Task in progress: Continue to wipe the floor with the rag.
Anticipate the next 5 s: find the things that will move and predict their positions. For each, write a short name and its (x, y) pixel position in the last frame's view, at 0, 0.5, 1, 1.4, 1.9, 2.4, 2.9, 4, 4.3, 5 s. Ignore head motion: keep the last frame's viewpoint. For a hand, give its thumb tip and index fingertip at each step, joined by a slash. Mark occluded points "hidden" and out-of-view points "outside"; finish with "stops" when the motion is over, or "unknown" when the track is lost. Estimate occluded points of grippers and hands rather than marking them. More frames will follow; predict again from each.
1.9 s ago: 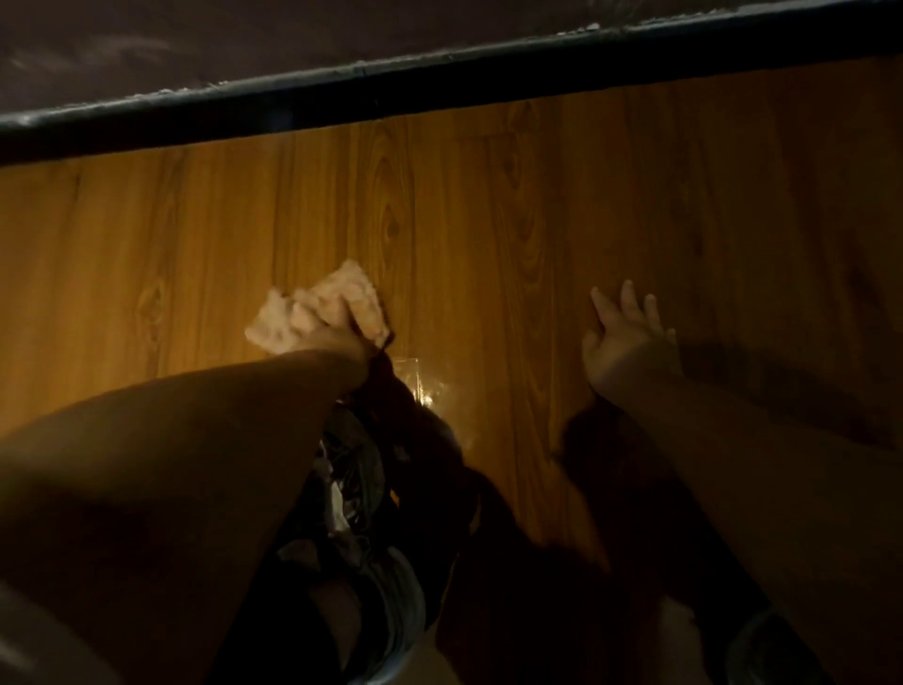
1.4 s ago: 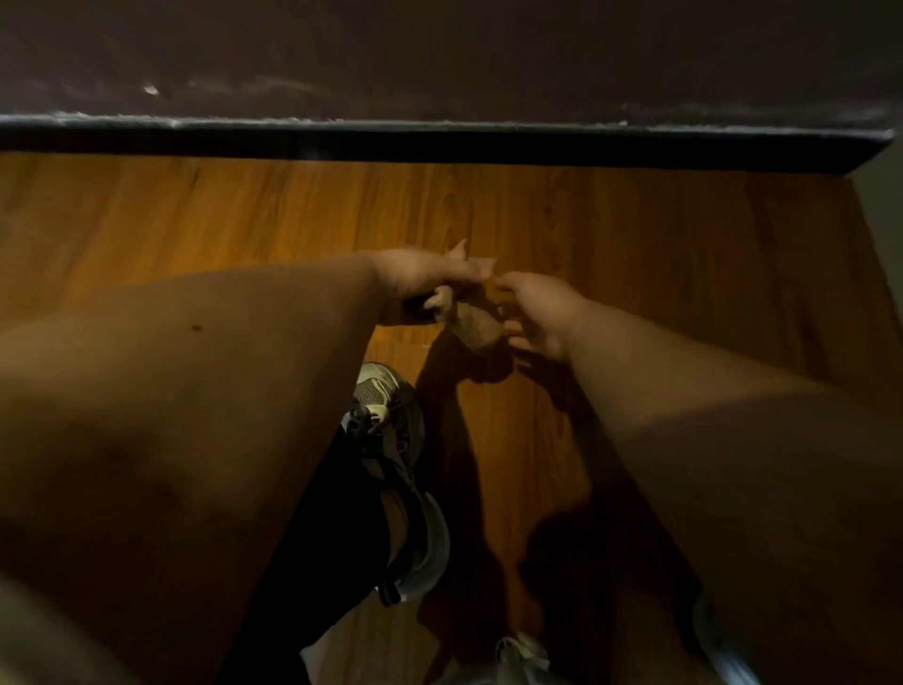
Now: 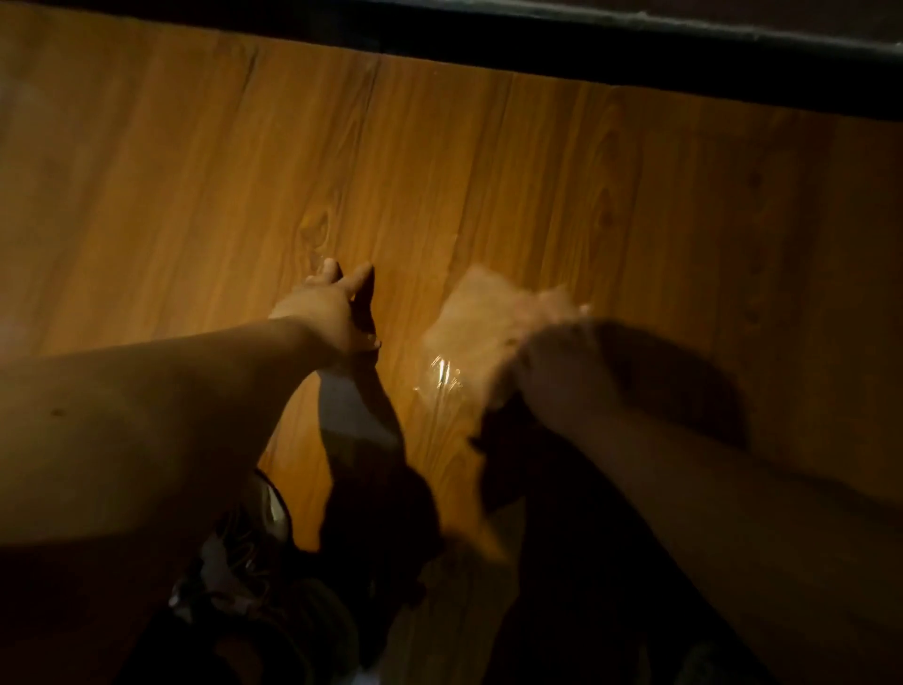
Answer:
beige rag: (491, 328) (415, 362) (550, 263) (572, 194) (441, 240) (457, 205) (534, 107) (471, 99) (498, 92) (368, 90)
left hand: (375, 343)/(364, 258) (362, 353)/(370, 260) (359, 339)/(357, 264) (353, 283)/(339, 191) (353, 286)/(341, 193) (399, 212)/(392, 135) (426, 209)/(425, 116) (499, 131)/(500, 80) (520, 127)/(530, 78) (398, 119)/(393, 79)
right hand: (518, 353)/(513, 337) (416, 397)/(396, 341) (509, 331)/(521, 322) (552, 240)/(555, 223) (467, 277)/(465, 276) (462, 234)/(439, 200) (500, 143)/(523, 76) (553, 145)/(592, 102) (549, 142)/(587, 110) (542, 135)/(554, 97)

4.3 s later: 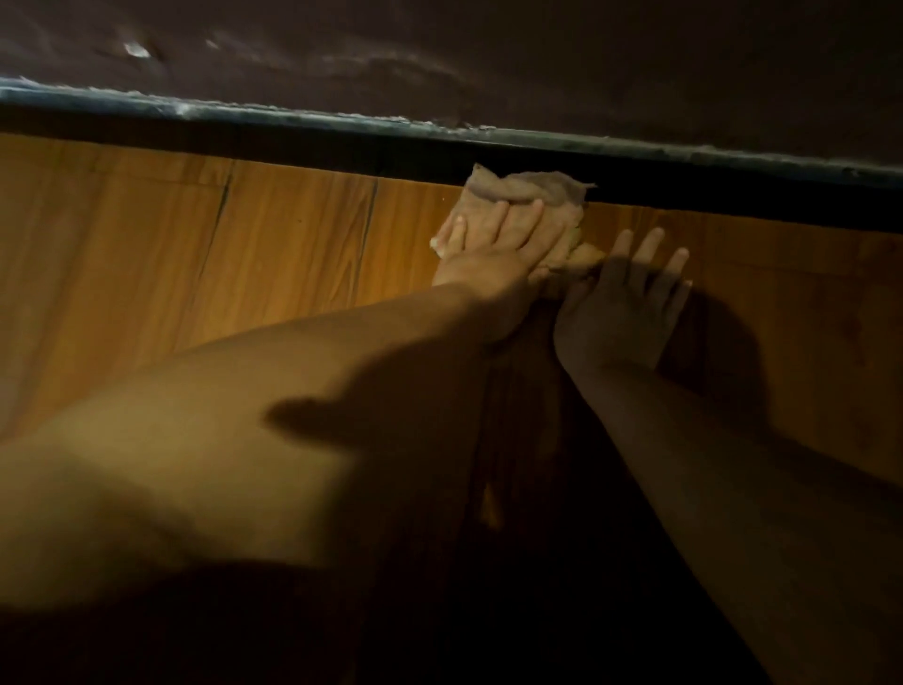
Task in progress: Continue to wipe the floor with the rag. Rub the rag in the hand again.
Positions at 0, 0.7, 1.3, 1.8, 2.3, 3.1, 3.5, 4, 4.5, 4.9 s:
beige rag: (518, 223) (360, 225) (346, 361) (499, 489) (464, 554) outside (386, 664) outside (251, 433) (253, 338)
left hand: (547, 266)/(555, 205) (397, 257)/(388, 207) (378, 406)/(375, 347) (515, 573)/(546, 511) (491, 628)/(504, 549) outside outside/(435, 644) outside (178, 456)/(187, 395) (128, 495)/(129, 452)
right hand: (582, 278)/(626, 236) (574, 271)/(585, 222) (593, 369)/(603, 309) (591, 503)/(587, 434) (604, 529)/(603, 458) (621, 647)/(616, 565) outside/(605, 621) outside/(481, 672) (274, 457)/(285, 411) (276, 361)/(290, 330)

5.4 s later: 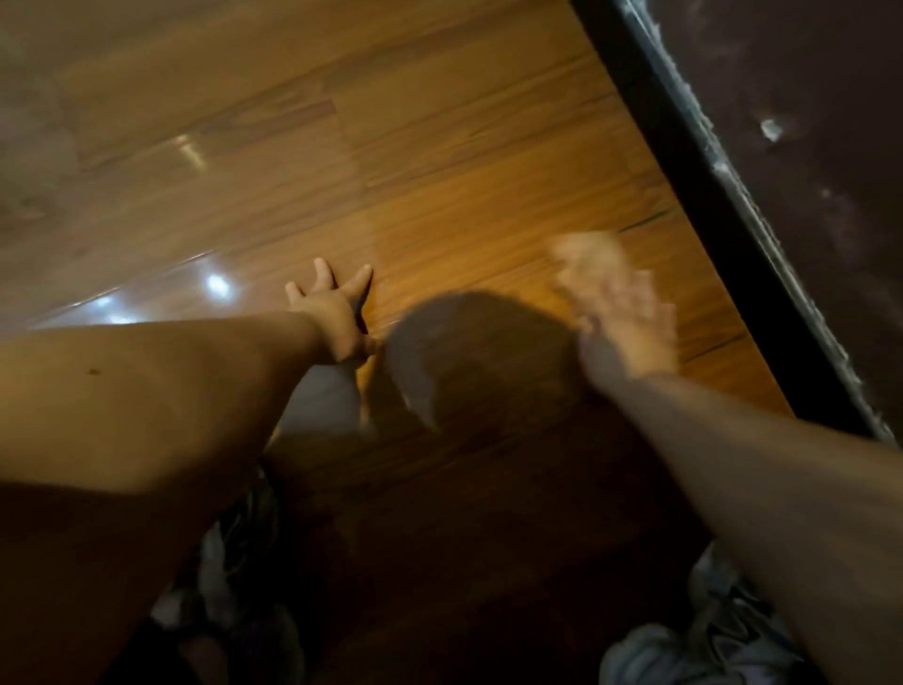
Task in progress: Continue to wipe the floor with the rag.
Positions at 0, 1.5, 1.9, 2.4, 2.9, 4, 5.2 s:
beige rag: (600, 278) (540, 347) (401, 437) (465, 336) (641, 225) (368, 270) (432, 181)
left hand: (376, 343)/(364, 262) (349, 407)/(354, 321) (349, 387)/(357, 331) (377, 323)/(354, 229) (358, 310)/(334, 220) (285, 304)/(258, 233) (381, 204)/(341, 127)
right hand: (586, 318)/(586, 280) (524, 398)/(536, 340) (430, 473)/(383, 439) (455, 385)/(436, 350) (611, 273)/(617, 248) (395, 303)/(360, 284) (429, 221)/(417, 185)

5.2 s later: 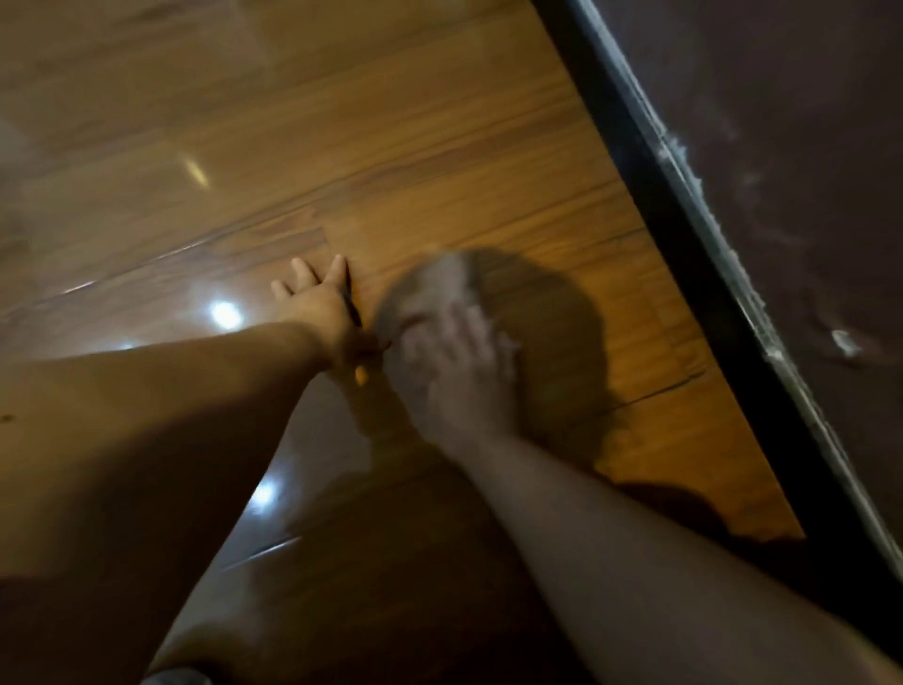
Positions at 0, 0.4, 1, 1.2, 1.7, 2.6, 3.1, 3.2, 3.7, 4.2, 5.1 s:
beige rag: (440, 322) (632, 257) (558, 355) (364, 434) (206, 448) (213, 441) (117, 507) (147, 514) (402, 350) (578, 235) (415, 203)
left hand: (381, 338)/(342, 248) (388, 328)/(347, 237) (329, 429)/(331, 375) (288, 465)/(276, 410) (273, 455)/(249, 403) (261, 432)/(210, 398) (167, 484)/(124, 466) (201, 480)/(145, 469) (361, 337)/(330, 278) (336, 360)/(321, 242) (339, 349)/(327, 232)
right hand: (435, 369)/(423, 324) (632, 309)/(630, 258) (527, 408)/(524, 376) (378, 488)/(341, 446) (477, 376)/(463, 319) (440, 347)/(431, 301) (483, 392)/(468, 344) (483, 391)/(468, 346) (374, 404)/(382, 364) (552, 270)/(563, 219) (431, 222)/(407, 193)

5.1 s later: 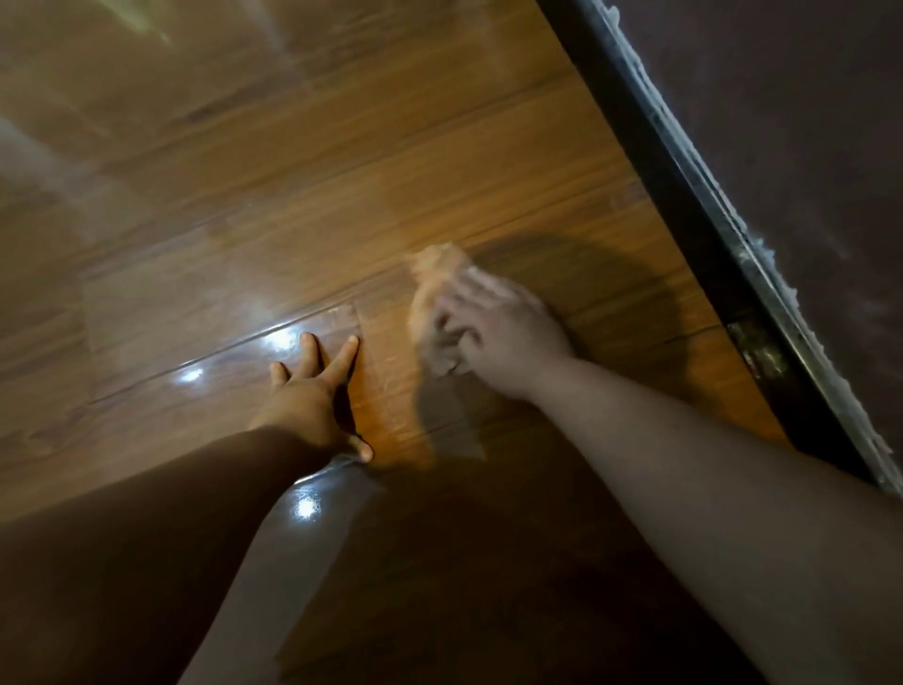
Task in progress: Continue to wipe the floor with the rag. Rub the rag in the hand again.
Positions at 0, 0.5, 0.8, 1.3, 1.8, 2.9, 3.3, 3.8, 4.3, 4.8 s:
beige rag: (443, 304) (387, 295) (529, 244) (385, 314) (222, 339) (381, 416) (447, 448) (411, 464) (374, 480) (460, 495)
left hand: (367, 459)/(353, 331) (367, 449)/(359, 333) (368, 455)/(356, 332) (376, 300)/(355, 250) (259, 314)/(237, 288) unknown
right hand: (460, 325)/(435, 292) (387, 333)/(369, 295) (510, 279)/(520, 229) (528, 289)/(551, 242) (521, 293)/(546, 245) (493, 367)/(508, 321) (516, 426)/(524, 382) (554, 516)/(563, 463) (549, 581)/(545, 519) (476, 482)/(476, 454)

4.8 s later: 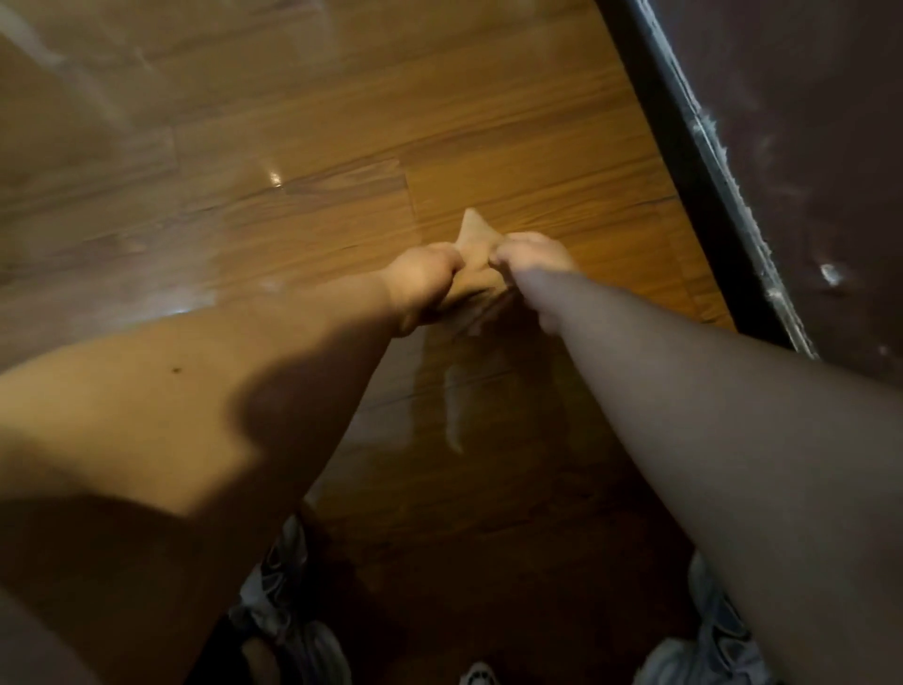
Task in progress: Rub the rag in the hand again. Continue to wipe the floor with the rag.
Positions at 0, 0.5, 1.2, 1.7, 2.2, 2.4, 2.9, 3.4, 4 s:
beige rag: (477, 271) (458, 369) (509, 321) (432, 363) (240, 365) (404, 413) (293, 417) (144, 459) (189, 504)
left hand: (455, 265)/(470, 267) (436, 292)/(447, 333) (480, 298)/(485, 281) (407, 380)/(401, 329) (292, 382)/(255, 360) (413, 454)/(422, 406) (316, 459)/(310, 441) (192, 474)/(177, 427) (99, 490)/(105, 421)
right hand: (490, 258)/(489, 254) (457, 348)/(449, 353) (533, 341)/(552, 277) (476, 356)/(464, 338) (451, 359)/(440, 318) (450, 360)/(439, 320) (353, 377)/(338, 343) (275, 398)/(268, 363) (158, 533)/(135, 491)

